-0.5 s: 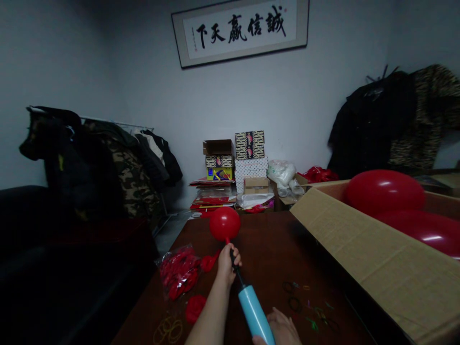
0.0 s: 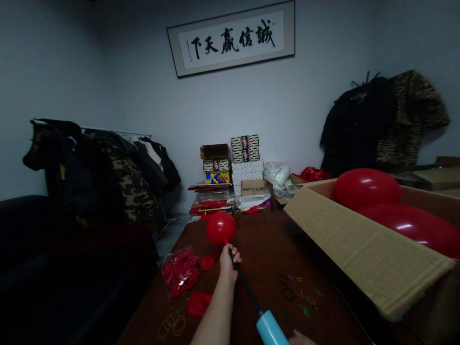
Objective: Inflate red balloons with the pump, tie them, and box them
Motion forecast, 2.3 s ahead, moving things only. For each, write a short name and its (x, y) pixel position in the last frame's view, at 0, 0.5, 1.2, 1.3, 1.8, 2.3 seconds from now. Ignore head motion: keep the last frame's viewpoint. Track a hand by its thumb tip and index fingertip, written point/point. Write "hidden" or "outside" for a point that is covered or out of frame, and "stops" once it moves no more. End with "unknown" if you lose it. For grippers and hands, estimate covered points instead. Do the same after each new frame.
small inflated red balloon: (221, 228) (227, 230) (224, 228) (222, 229) (209, 227) (220, 236)
blue and black hand pump: (268, 327) (268, 315) (252, 297) (253, 299) (270, 329) (276, 328)
left hand: (230, 242)/(230, 249) (238, 248)/(238, 253) (235, 248)/(234, 254) (234, 248)/(233, 253) (223, 243)/(223, 247) (226, 246)/(226, 248)

